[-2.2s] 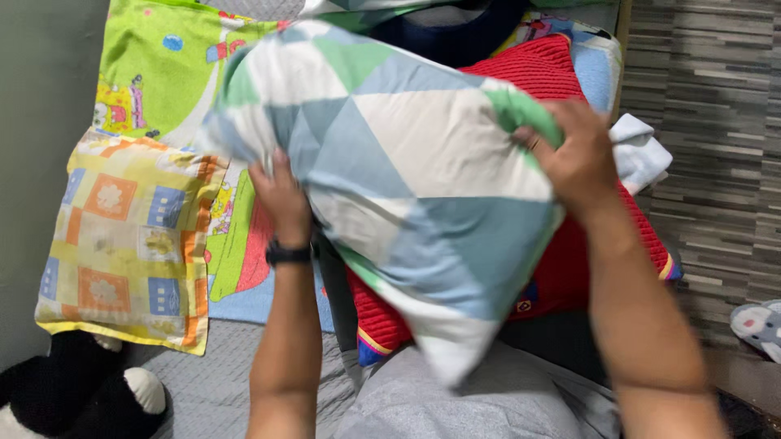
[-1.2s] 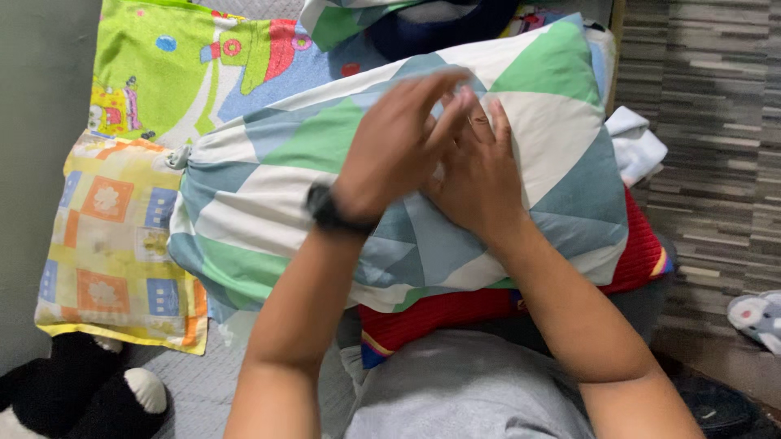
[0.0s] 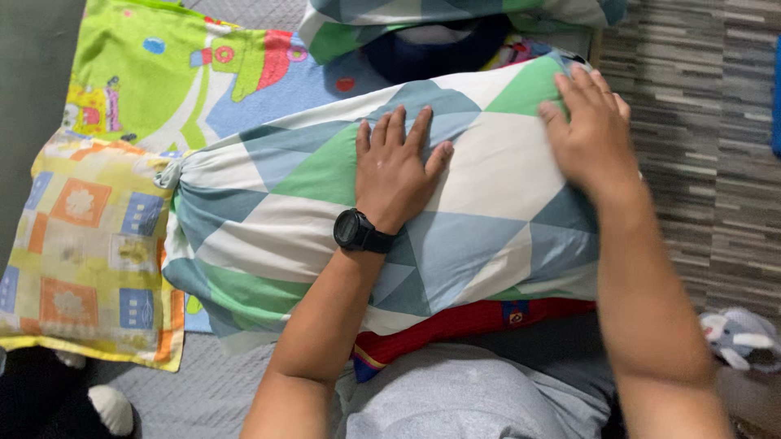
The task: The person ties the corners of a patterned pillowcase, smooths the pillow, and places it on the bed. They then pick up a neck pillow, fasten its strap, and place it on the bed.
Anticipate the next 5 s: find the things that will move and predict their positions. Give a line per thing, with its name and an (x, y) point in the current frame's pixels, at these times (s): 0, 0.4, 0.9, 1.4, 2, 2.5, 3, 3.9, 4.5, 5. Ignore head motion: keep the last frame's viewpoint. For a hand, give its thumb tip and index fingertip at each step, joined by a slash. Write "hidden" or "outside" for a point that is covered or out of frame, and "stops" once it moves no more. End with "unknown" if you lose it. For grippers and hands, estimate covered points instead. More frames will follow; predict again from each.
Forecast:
green, blue and white triangle-patterned pillow: (397, 205) (397, 205) (397, 205) (397, 205) (397, 205) (397, 205) (397, 205) (397, 205) (397, 205) (381, 211)
left hand: (447, 145)/(426, 104) (445, 146)/(424, 103) (441, 140)/(424, 102) (442, 136)/(422, 100) (461, 223)/(438, 166) (327, 205)/(287, 162) (431, 202)/(425, 160) (435, 202)/(418, 157) (427, 191)/(416, 145) (447, 221)/(429, 165)
right hand: (536, 108)/(550, 75) (469, 158)/(475, 120) (448, 193)/(454, 147) (535, 162)/(557, 125) (533, 167)/(539, 135) (537, 167)/(544, 137) (420, 194)/(422, 160) (430, 153)/(433, 119) (428, 216)/(424, 180) (569, 173)/(593, 142)

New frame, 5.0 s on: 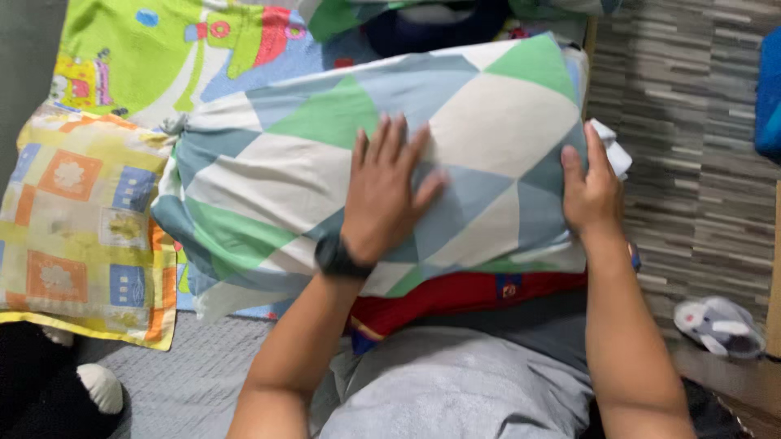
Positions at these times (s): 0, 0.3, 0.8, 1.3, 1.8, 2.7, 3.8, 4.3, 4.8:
green, blue and white triangle-patterned pillow: (384, 177) (394, 166) (407, 115) (403, 103) (455, 94) (464, 89) (451, 156) (447, 167) (456, 176)
left hand: (447, 191)/(431, 135) (404, 234)/(433, 194) (379, 179)/(375, 122) (314, 164)/(321, 137) (376, 151)/(395, 104) (332, 151)/(310, 119) (455, 261)/(465, 226) (453, 77)/(421, 71) (449, 99)/(409, 92)
right hand: (564, 150)/(587, 123) (556, 168)/(595, 131) (517, 136)/(552, 87) (566, 126)/(582, 120) (502, 114)/(495, 74) (537, 123)/(575, 82) (441, 134)/(457, 80) (462, 158)/(473, 116) (483, 84)/(516, 75)

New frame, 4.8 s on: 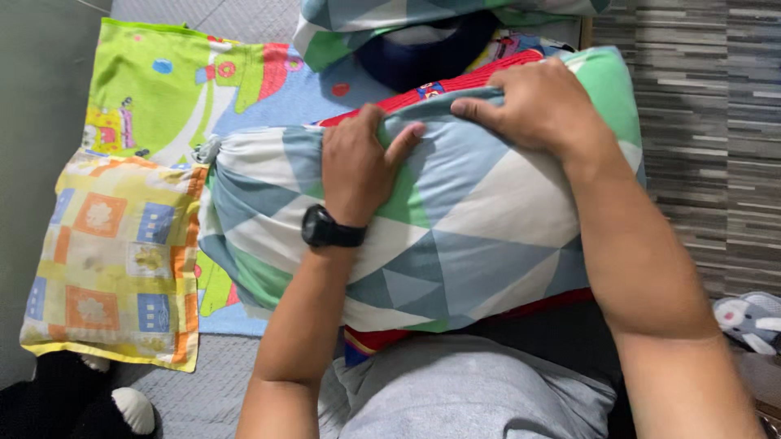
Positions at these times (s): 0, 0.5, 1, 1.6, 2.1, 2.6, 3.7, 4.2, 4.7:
green, blue and white triangle-patterned pillow: (427, 207) (425, 208) (416, 218) (407, 220) (413, 204) (419, 200) (421, 207) (420, 202) (405, 206)
left hand: (421, 127)/(383, 122) (493, 163)/(446, 119) (507, 170)/(468, 85) (499, 156)/(461, 120) (430, 131)/(383, 96) (432, 149)/(386, 124) (427, 132)/(412, 114) (438, 132)/(414, 101) (428, 119)/(411, 108)
right hand: (456, 108)/(493, 92) (497, 83)/(518, 103) (544, 73)/(568, 97) (539, 77)/(562, 49) (598, 42)/(622, 27) (649, 7)/(643, 5) (597, 44)/(598, 48) (641, 35)/(645, 33) (488, 138)/(518, 71)

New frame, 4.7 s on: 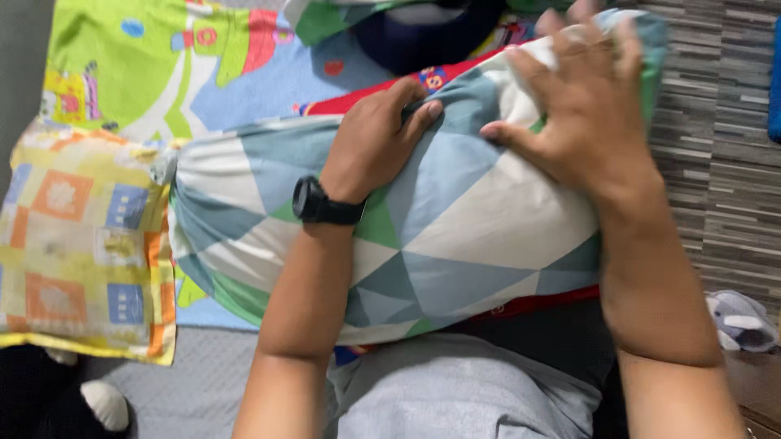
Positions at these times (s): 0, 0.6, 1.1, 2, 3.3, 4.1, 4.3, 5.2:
green, blue and white triangle-patterned pillow: (409, 201) (408, 203) (402, 203) (398, 198) (403, 187) (430, 183) (430, 174) (151, 259)
left hand: (438, 113)/(420, 100) (405, 121)/(366, 121) (382, 142)/(351, 99) (301, 143)/(293, 133) (399, 192)/(382, 143) (286, 197)/(236, 179) (252, 205)/(213, 195) (121, 414)/outside
right hand: (498, 135)/(533, 68) (445, 131)/(476, 68) (399, 162)/(442, 126) (339, 195)/(367, 143) (432, 168)/(444, 121) (574, 132)/(599, 111) (591, 129)/(602, 119) (224, 165)/(201, 123)

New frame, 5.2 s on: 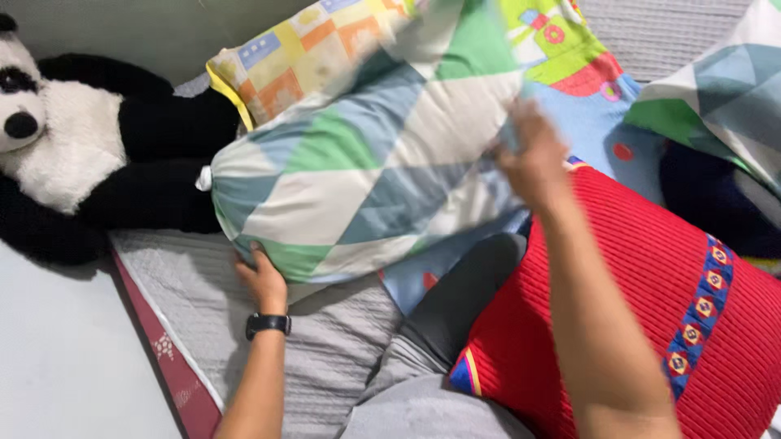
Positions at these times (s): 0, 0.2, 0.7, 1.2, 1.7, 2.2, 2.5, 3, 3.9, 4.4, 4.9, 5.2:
green, blue and white triangle-patterned pillow: (378, 165) (389, 138) (396, 106) (461, 186) stops
navy and gray neck pillow: (726, 201) (726, 201) (726, 201) (726, 201) (726, 201) (726, 201) (726, 201) (688, 228) (740, 253) (646, 307) (651, 329) (661, 331)
left hand: (251, 237)/(218, 236) (300, 214)/(259, 193) (399, 188)/(369, 137) (404, 196)/(377, 145) (404, 200)/(382, 149) (394, 192)/(368, 146) (527, 235)/(523, 186) (688, 212)/(725, 184) (723, 270)/(744, 238) (605, 322)/(637, 286) (646, 246)/(681, 235) (640, 378)/(674, 384)
right hand: (491, 146)/(513, 101) (442, 179)/(461, 132) (430, 160)/(453, 106) (394, 167)/(400, 121) (388, 177)/(387, 139) (551, 210)/(575, 173) (619, 279)/(663, 247) (627, 282)/(676, 266) (674, 298)/(679, 295) outside/(743, 371) (549, 391)/(578, 359) (574, 409)/(576, 388)

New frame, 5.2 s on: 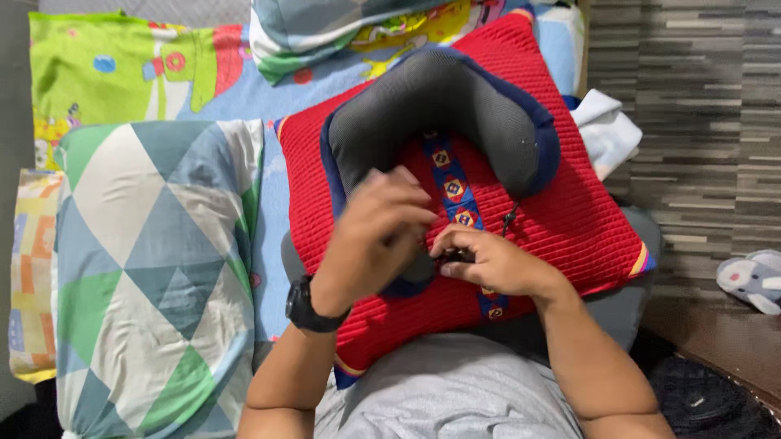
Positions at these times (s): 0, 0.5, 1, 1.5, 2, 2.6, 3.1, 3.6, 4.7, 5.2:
navy and gray neck pillow: (437, 159) (444, 142) (428, 143) (401, 134) (407, 108) (404, 108) (403, 106) stops
left hand: (414, 229)/(427, 211) (451, 245)/(444, 228) (414, 257)/(407, 241) (407, 205)/(414, 201) (434, 188)/(417, 182) (425, 197)/(426, 177) (425, 191)/(434, 174) (424, 184)/(426, 169) (417, 187)/(427, 170) (416, 181)/(427, 164)
right hand: (445, 273)/(435, 258) (457, 232)/(466, 223) (424, 236)/(431, 229) (478, 177)/(525, 114) (479, 200)/(518, 141) (463, 209)/(467, 188) (473, 195)/(475, 193) (469, 191)/(462, 163) (451, 187)/(451, 174) (445, 180)/(448, 172)

